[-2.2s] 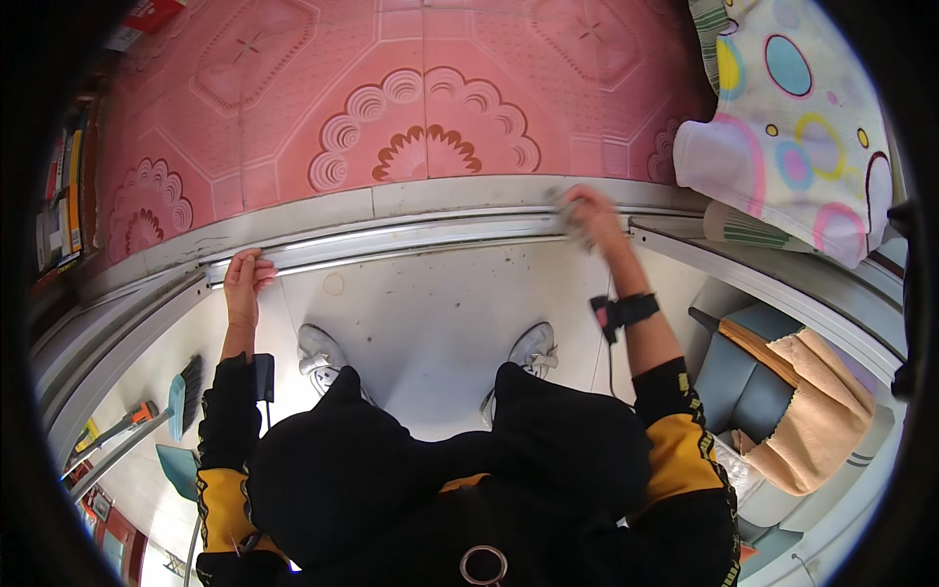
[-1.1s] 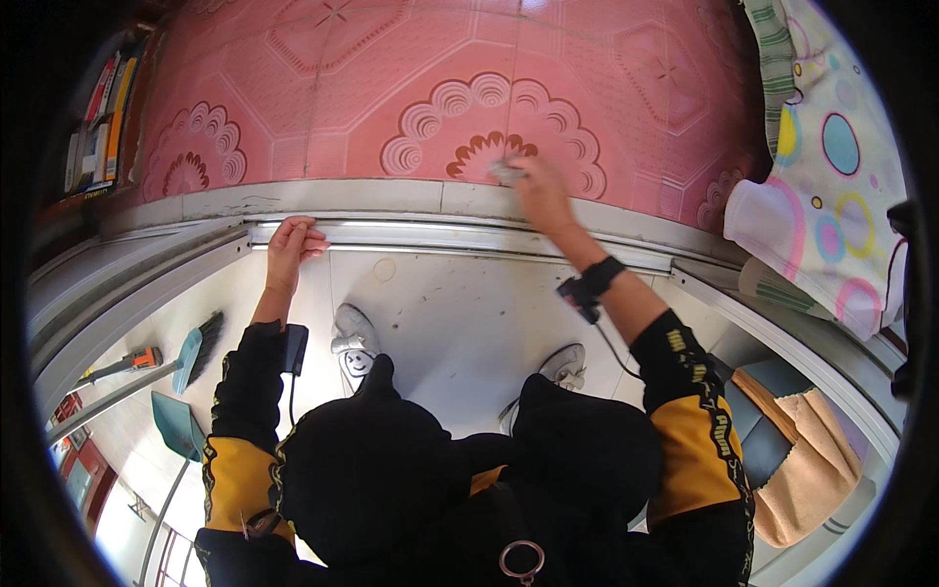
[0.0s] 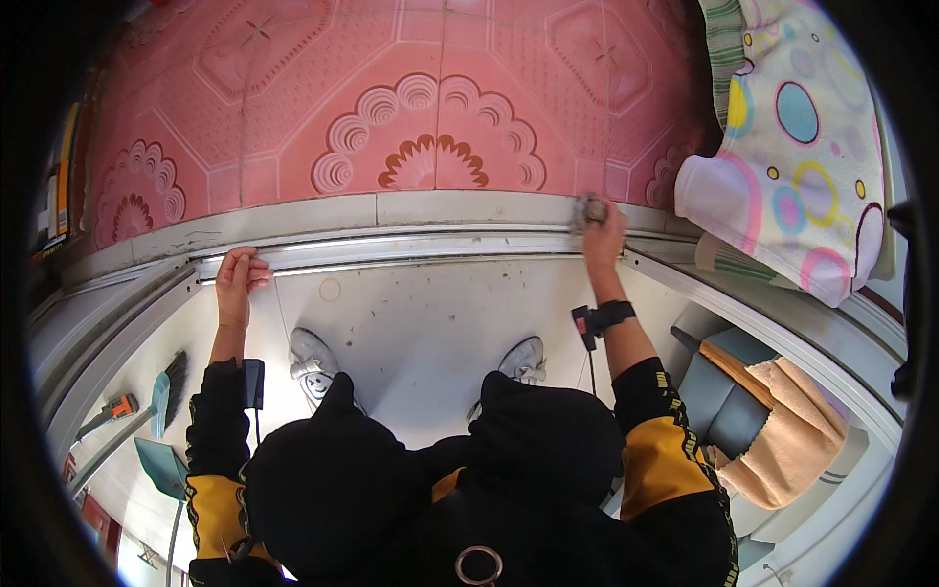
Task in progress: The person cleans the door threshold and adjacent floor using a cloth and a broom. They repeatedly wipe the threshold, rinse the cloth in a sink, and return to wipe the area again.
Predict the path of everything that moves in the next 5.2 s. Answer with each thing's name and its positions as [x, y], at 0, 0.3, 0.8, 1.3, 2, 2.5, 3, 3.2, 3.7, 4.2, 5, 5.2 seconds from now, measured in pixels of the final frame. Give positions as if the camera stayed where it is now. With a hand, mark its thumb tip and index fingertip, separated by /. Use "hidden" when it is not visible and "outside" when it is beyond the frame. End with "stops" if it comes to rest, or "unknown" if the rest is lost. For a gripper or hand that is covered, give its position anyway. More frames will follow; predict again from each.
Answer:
grey cleaning cloth: [588, 214] [390, 214] [490, 175] [409, 214] [426, 146] [400, 172] [294, 148] [283, 227] [384, 260] [337, 225] [597, 229] [590, 225]
left hand: [245, 254]/[255, 250] [245, 253]/[255, 250] [250, 251]/[260, 246] [254, 253]/[264, 249] [273, 232]/[267, 226] [282, 220]/[277, 213] [266, 343]/[266, 339] [261, 335]/[261, 327] [264, 327]/[266, 316] [359, 323]/[372, 296] [297, 329]/[303, 323] [290, 324]/[296, 317]
right hand: [596, 220]/[599, 200] [408, 217]/[399, 202] [495, 185]/[499, 153] [433, 217]/[420, 203] [442, 152]/[441, 130] [422, 176]/[419, 156] [308, 150]/[302, 128] [292, 226]/[284, 209] [399, 245]/[381, 238] [351, 227]/[345, 211] [597, 241]/[600, 236] [586, 232]/[599, 219]

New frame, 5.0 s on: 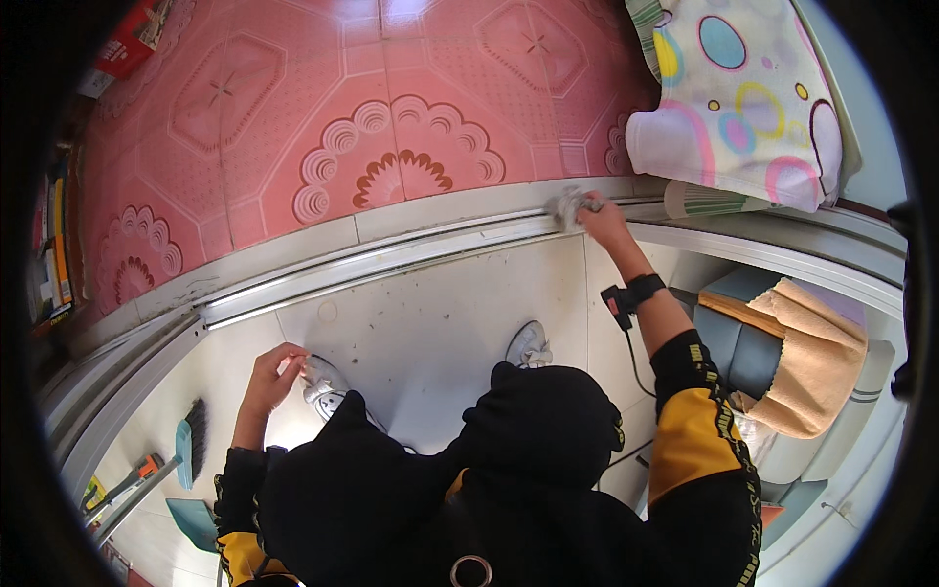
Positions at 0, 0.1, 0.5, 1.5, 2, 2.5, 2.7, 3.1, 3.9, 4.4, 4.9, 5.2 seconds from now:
grey cleaning cloth: [569, 208] [562, 207] [414, 315] [581, 192] [416, 234] [115, 324] [76, 364] [85, 370] [156, 303] [212, 231] [346, 140] [420, 149]
frosted sliding door with pink pattern: [114, 404] [114, 404] [114, 404] [114, 404] [114, 404] hidden hidden hidden hidden [103, 484] stops
left hand: [300, 360]/[305, 354] [292, 356]/[297, 349] [299, 346]/[305, 332] [225, 383]/[220, 368] [133, 443]/[103, 442] [139, 445]/[116, 441] [145, 454]/[127, 445] [149, 455]/[136, 443] [201, 412]/[184, 397] [136, 513]/[132, 515] [143, 455]/[129, 429] [152, 419]/[143, 393]
right hand: [572, 219]/[574, 214] [560, 214]/[570, 199] [430, 302]/[410, 286] [578, 197]/[588, 186] [439, 233]/[419, 217] [116, 302]/[105, 308] [82, 344]/[74, 354] [92, 358]/[85, 370] [171, 299]/[159, 317] [231, 206]/[206, 236] [374, 110]/[332, 130] [439, 126]/[418, 138]

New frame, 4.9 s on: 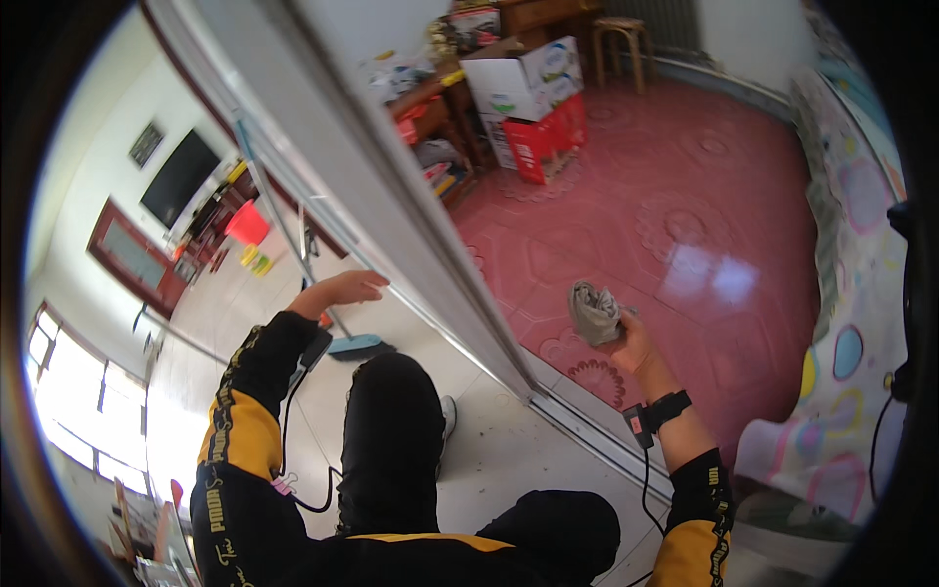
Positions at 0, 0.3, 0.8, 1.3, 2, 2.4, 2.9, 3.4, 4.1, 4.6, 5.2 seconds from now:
grey cleaning cloth: [594, 313] [626, 356] [617, 390] [636, 449] [709, 529] [626, 469] [432, 404] [324, 315] [205, 337] [192, 302] [191, 208]
teal long-handled dustpan: [283, 362] [283, 362] [283, 362] [283, 362] [283, 362] [283, 362] [283, 362] [283, 362] [251, 335] [264, 304] [266, 305]
left hand: [377, 296]/[384, 285] [395, 302]/[404, 295] [368, 314]/[375, 311] [332, 325]/[344, 324] [209, 365]/[230, 360] [187, 346]/[202, 337] [163, 363]/[171, 358] [159, 355]/[156, 330] [163, 293]/[164, 286] [189, 276]/[190, 269] [168, 276]/[175, 272]
right hand: [613, 308]/[592, 304] [643, 350]/[630, 351] [637, 387]/[620, 387] [653, 459]/[643, 443] [738, 530]/[729, 505] [660, 467]/[640, 446] [442, 375]/[446, 387] [322, 299]/[332, 311] [202, 321]/[211, 328] [187, 292]/[197, 296] [189, 202]/[195, 203]

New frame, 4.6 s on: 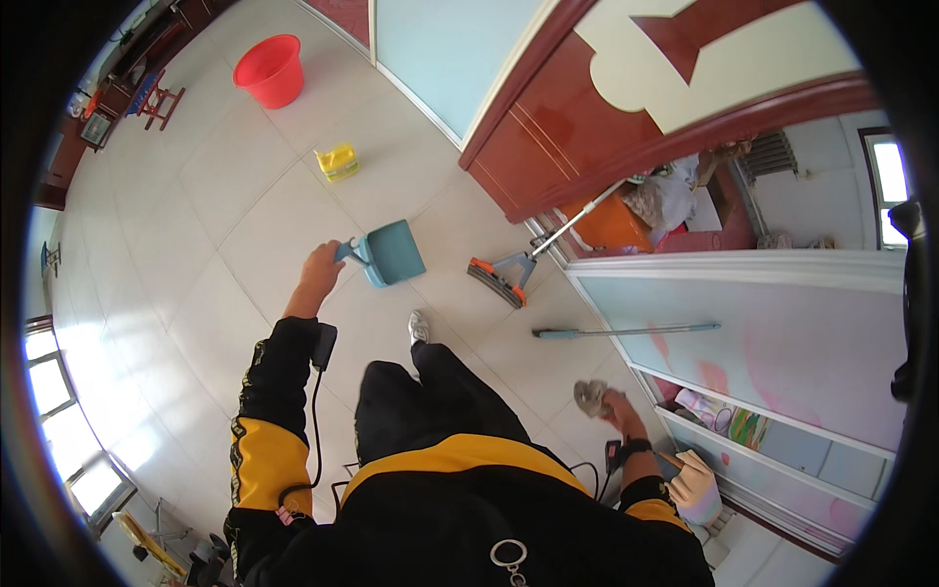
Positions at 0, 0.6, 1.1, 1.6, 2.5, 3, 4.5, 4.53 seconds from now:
grey cleaning cloth: [591, 398] [388, 138] [294, 91] [268, 13] outside outside outside outside
left hand: [342, 265]/[339, 249] [229, 244]/[235, 228] [140, 221]/[143, 211] [127, 268]/[130, 268] [184, 24]/[187, 24] [222, 3]/[222, 7] outside outside
right hand: [602, 398]/[598, 392] [399, 129]/[392, 123] [301, 79]/[300, 80] [274, 8]/[274, 11] outside outside outside outside

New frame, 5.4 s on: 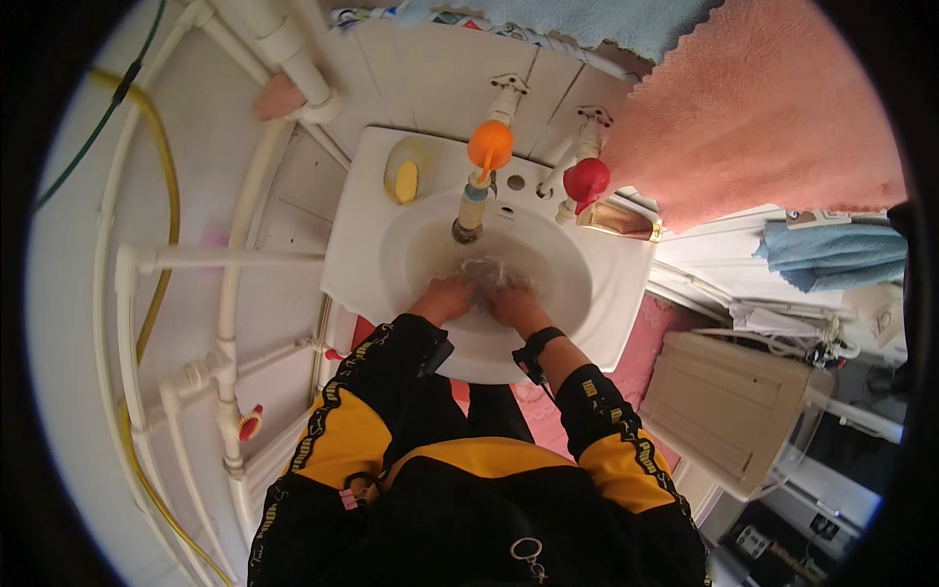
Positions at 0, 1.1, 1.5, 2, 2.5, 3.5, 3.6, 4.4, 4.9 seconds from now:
grey cleaning cloth: [483, 279] [477, 271] [484, 288] [478, 279] [494, 279] [474, 286] [465, 285] [488, 293] [476, 281]
left hand: [463, 306]/[471, 286] [479, 266]/[486, 270] [466, 266]/[464, 276] [471, 275]/[484, 278] [459, 267]/[458, 275] [458, 272]/[458, 281] [459, 268]/[464, 280] [456, 279]/[451, 273] [471, 277]/[482, 282]
right hand: [491, 305]/[487, 291] [484, 267]/[485, 275] [498, 275]/[503, 276] [465, 277]/[465, 286] [504, 281]/[514, 274] [491, 278]/[498, 277] [465, 284]/[472, 284] [517, 281]/[527, 269] [459, 281]/[467, 280]

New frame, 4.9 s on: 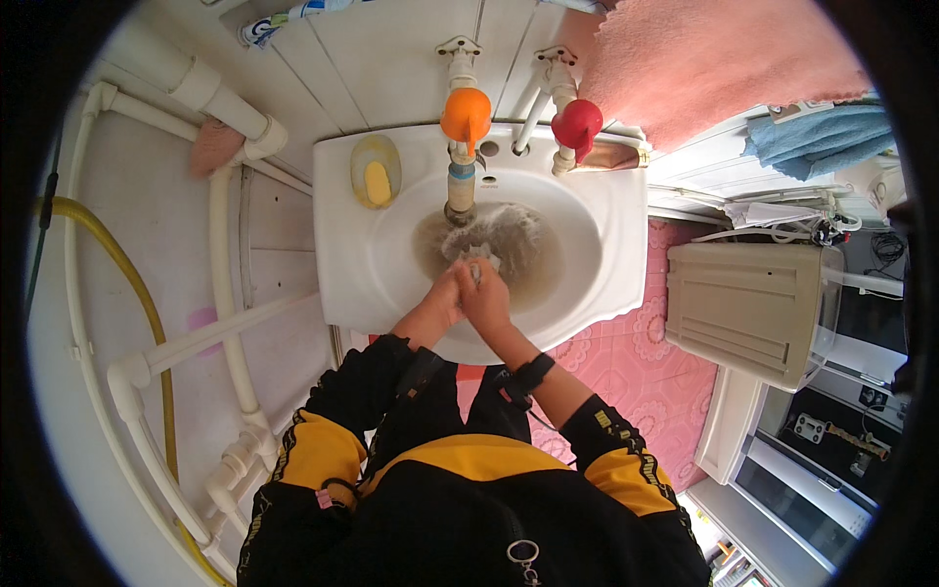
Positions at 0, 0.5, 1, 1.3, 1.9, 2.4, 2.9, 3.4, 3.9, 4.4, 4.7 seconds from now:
grey cleaning cloth: [478, 260] [486, 267] [488, 244] [489, 261] [472, 271] [464, 282] [491, 265] [469, 252] [480, 263] [475, 269] [481, 261]
left hand: [472, 257]/[484, 259] [461, 260]/[457, 263] [472, 255]/[481, 253] [460, 258]/[464, 261] [467, 261]/[475, 255] [451, 249]/[463, 258] [465, 261]/[470, 256] [461, 257]/[472, 257] [454, 258]/[457, 259] [466, 260]/[473, 255] [466, 276]/[454, 245]
right hand: [463, 266]/[469, 262] [501, 252]/[503, 245] [476, 252]/[484, 250] [520, 233]/[525, 230] [477, 252]/[484, 257] [461, 280]/[465, 277] [513, 238]/[517, 236] [458, 273]/[462, 271] [501, 254]/[501, 250] [484, 245]/[495, 249] [503, 254]/[506, 253]

